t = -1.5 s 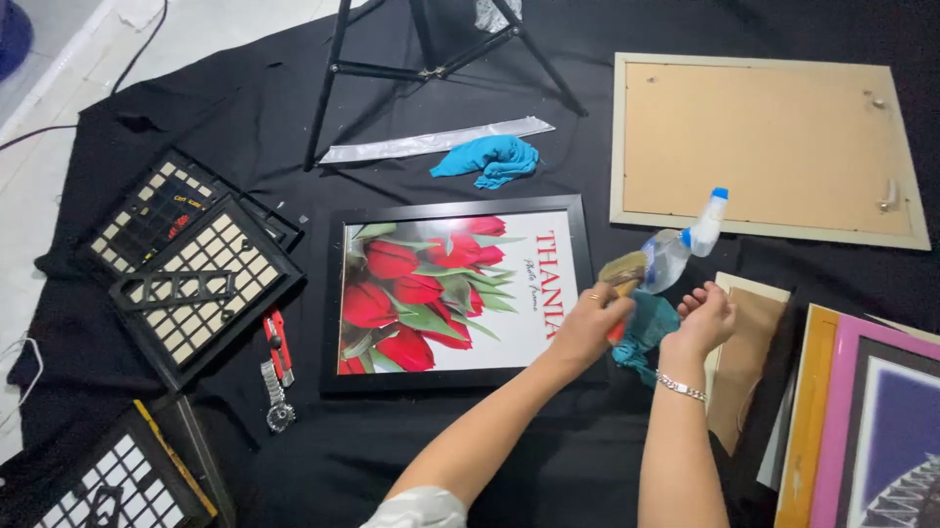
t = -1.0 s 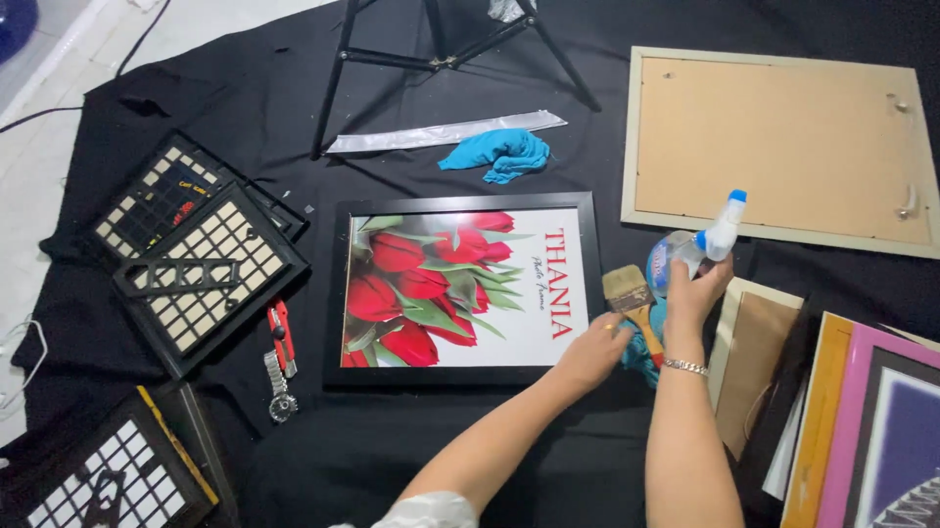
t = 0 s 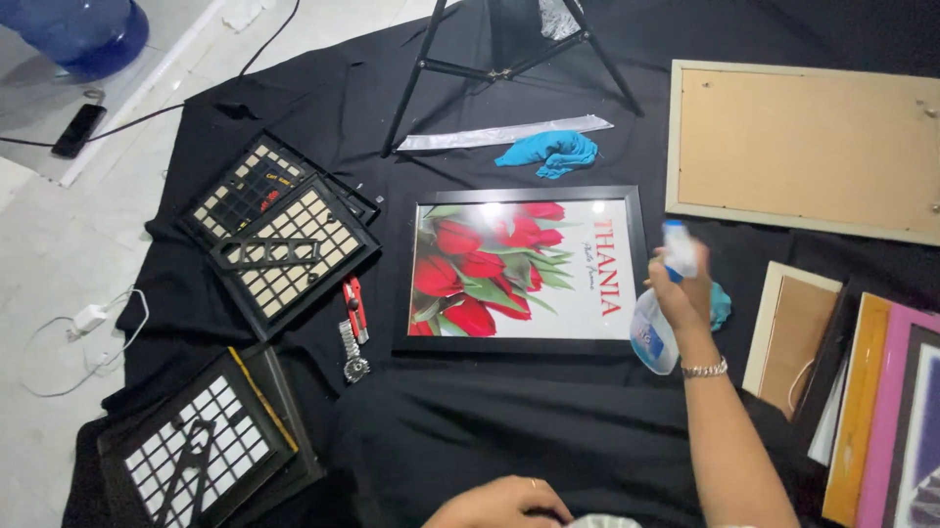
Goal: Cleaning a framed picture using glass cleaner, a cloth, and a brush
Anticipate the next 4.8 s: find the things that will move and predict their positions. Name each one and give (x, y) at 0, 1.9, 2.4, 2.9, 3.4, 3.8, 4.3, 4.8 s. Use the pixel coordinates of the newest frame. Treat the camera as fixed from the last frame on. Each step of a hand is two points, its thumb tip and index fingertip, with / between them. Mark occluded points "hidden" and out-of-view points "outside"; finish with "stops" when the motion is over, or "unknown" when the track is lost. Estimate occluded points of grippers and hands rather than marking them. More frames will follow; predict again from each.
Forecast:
glass cleaner spray bottle: (662, 305) (560, 340) (665, 311) (733, 225) stops
teal cleaning cloth: (718, 305) (718, 305) (718, 305) (718, 305) (706, 304) (742, 263) (542, 293) (458, 303)
left hand: (554, 522)/(567, 523) (304, 508)/(305, 510) (536, 332)/(542, 322) (524, 347)/(532, 342) (507, 330)/(513, 325) (409, 294)/(414, 291) (411, 318)/(398, 310) (413, 321)/(404, 311)
right hand: (660, 264)/(684, 242) (510, 323)/(522, 302) (624, 273)/(653, 251) (731, 201)/(769, 198) (720, 297)/(735, 298) (778, 264)/(798, 265) (545, 282)/(550, 263) (434, 319)/(427, 301)

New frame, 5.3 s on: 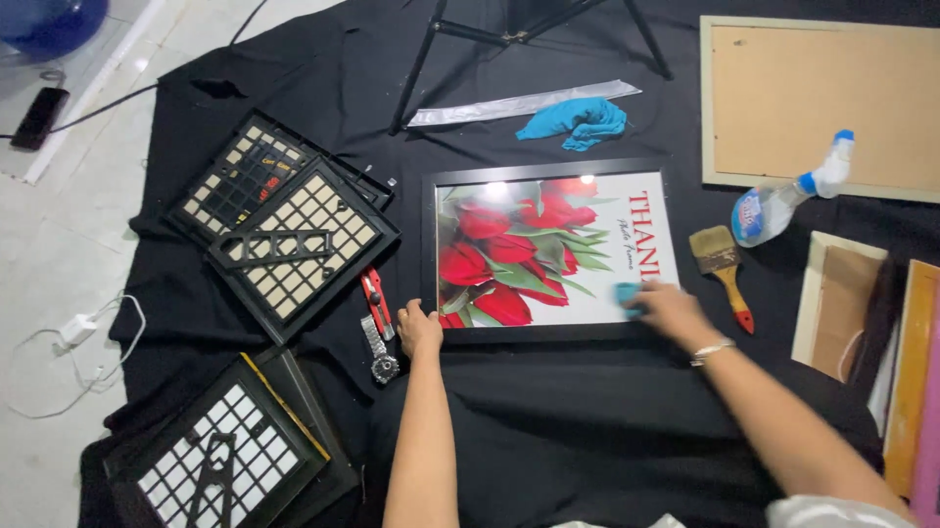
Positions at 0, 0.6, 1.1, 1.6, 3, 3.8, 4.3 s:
teal cleaning cloth: (630, 298) (491, 301) (511, 290) (639, 259) (576, 200) (637, 194) (520, 191)
right hand: (636, 317)/(629, 308) (492, 324)/(487, 319) (517, 305)/(512, 307) (619, 267)/(625, 258) (562, 230)/(571, 212) (645, 217)/(642, 197) (510, 216)/(508, 199)

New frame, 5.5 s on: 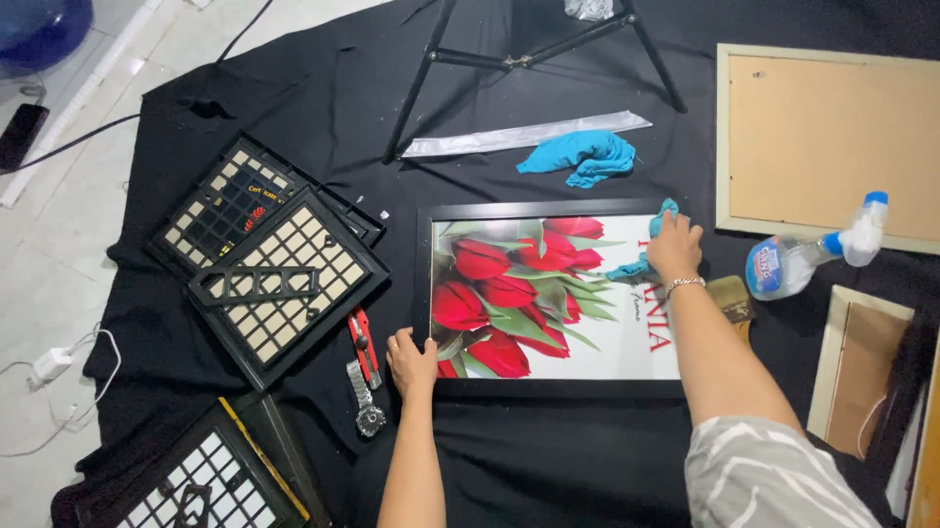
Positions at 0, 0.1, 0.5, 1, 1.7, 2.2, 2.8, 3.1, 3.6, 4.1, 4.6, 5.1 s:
teal cleaning cloth: (655, 235) (656, 242) (658, 328) (647, 306) (624, 308) (612, 358) (613, 218) (571, 306) (580, 248) (521, 320) (529, 258) (477, 319)
left hand: (429, 344)/(411, 335) (430, 343)/(411, 334) (431, 340)/(412, 331) (428, 341)/(411, 331) (429, 341)/(412, 331) (420, 326)/(399, 314) (426, 323)/(402, 306) stops
right hand: (660, 241)/(667, 217) (664, 248)/(665, 223) (661, 360)/(672, 319) (659, 299)/(650, 279) (629, 341)/(614, 302) (636, 374)/(609, 361) (598, 241)/(605, 215) (596, 333)/(569, 310) (589, 271)/(576, 245) (533, 346)/(515, 326) (544, 274)/(527, 261) (498, 335)/(472, 322)

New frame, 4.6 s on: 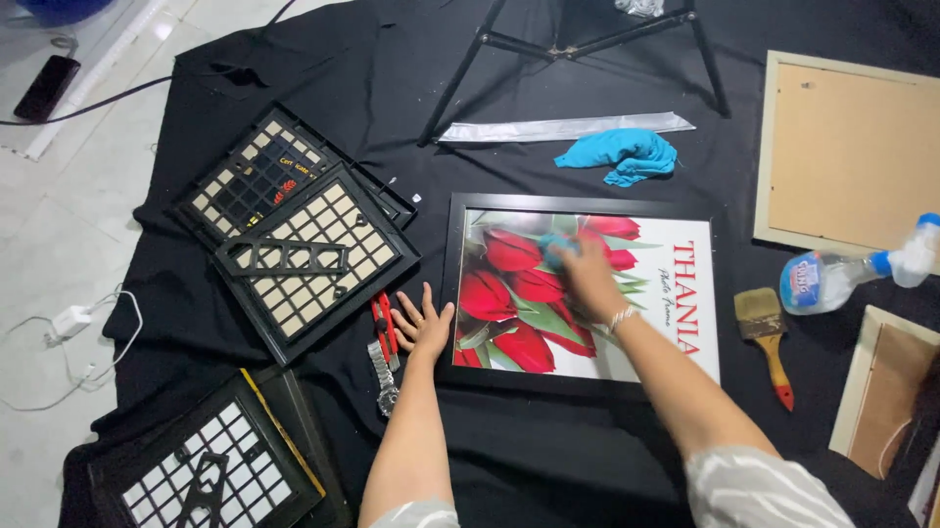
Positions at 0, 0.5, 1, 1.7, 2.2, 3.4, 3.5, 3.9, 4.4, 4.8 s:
teal cleaning cloth: (558, 249) (502, 307) (517, 250) (478, 353) (508, 217) (473, 212) (468, 222) (473, 351) (489, 213) (486, 330)
right hand: (572, 267)/(555, 252) (522, 324)/(497, 309) (532, 266)/(514, 253) (485, 369)/(464, 361) (521, 237)/(511, 214) (474, 231)/(472, 214) (470, 249)/(468, 228) (484, 375)/(461, 360) (509, 222)/(491, 212) (514, 342)/(489, 335)

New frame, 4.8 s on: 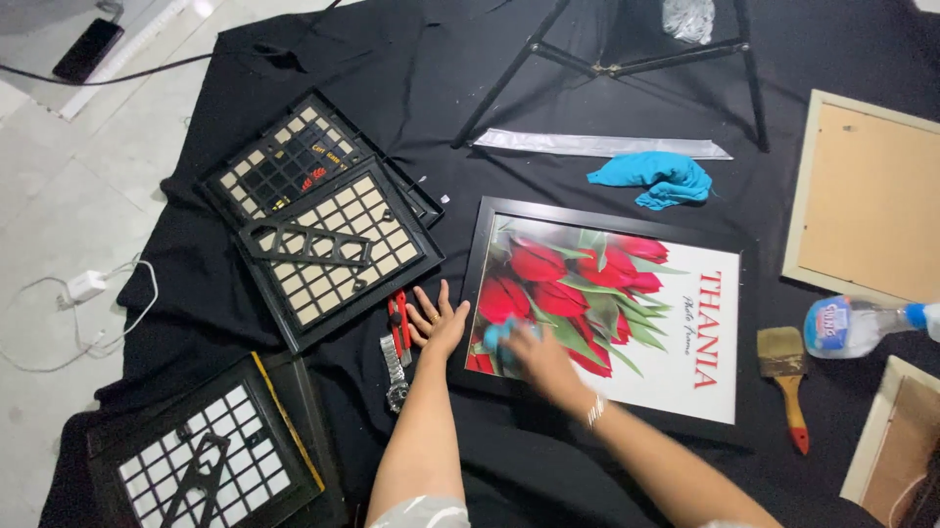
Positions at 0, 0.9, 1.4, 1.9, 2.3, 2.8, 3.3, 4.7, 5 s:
teal cleaning cloth: (502, 339) (553, 291) (567, 291) (585, 283) (583, 349) (621, 250) (609, 371) (675, 256) (668, 305)
right hand: (529, 354)/(505, 344) (562, 316)/(549, 297) (587, 303)/(567, 292) (601, 309)/(583, 289) (603, 358)/(584, 343) (633, 274)/(622, 253) (637, 383)/(610, 370) (697, 278)/(686, 254) (692, 330)/(669, 307)

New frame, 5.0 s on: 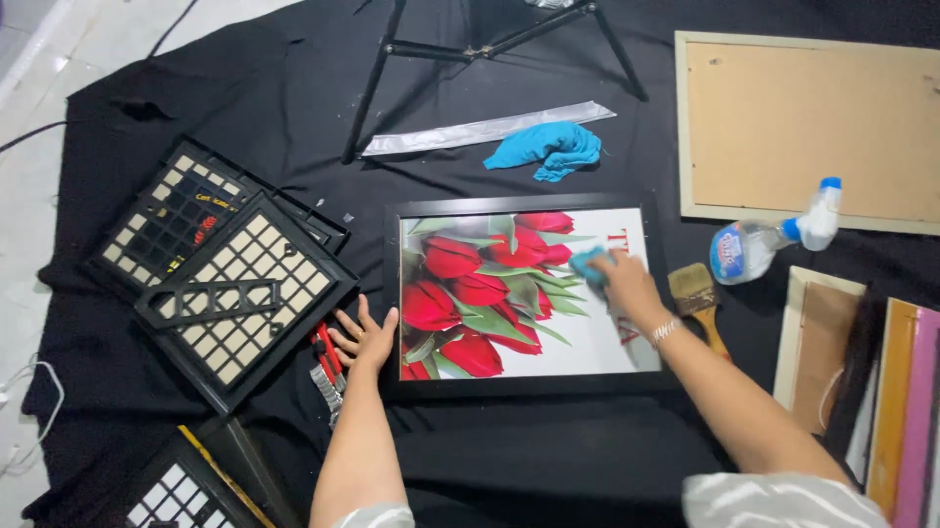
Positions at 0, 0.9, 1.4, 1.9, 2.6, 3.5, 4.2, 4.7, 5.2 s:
teal cleaning cloth: (590, 264) (606, 219) (610, 347) (618, 208) (634, 361) (405, 361) (643, 317) (408, 333) (550, 305)
right hand: (617, 283)/(592, 266) (624, 239)/(614, 219) (639, 355)/(612, 345) (635, 218)/(628, 203) (662, 379)/(638, 354) (413, 369)/(404, 370) (634, 336)/(642, 318) (422, 353)/(413, 333) (565, 319)/(550, 298)

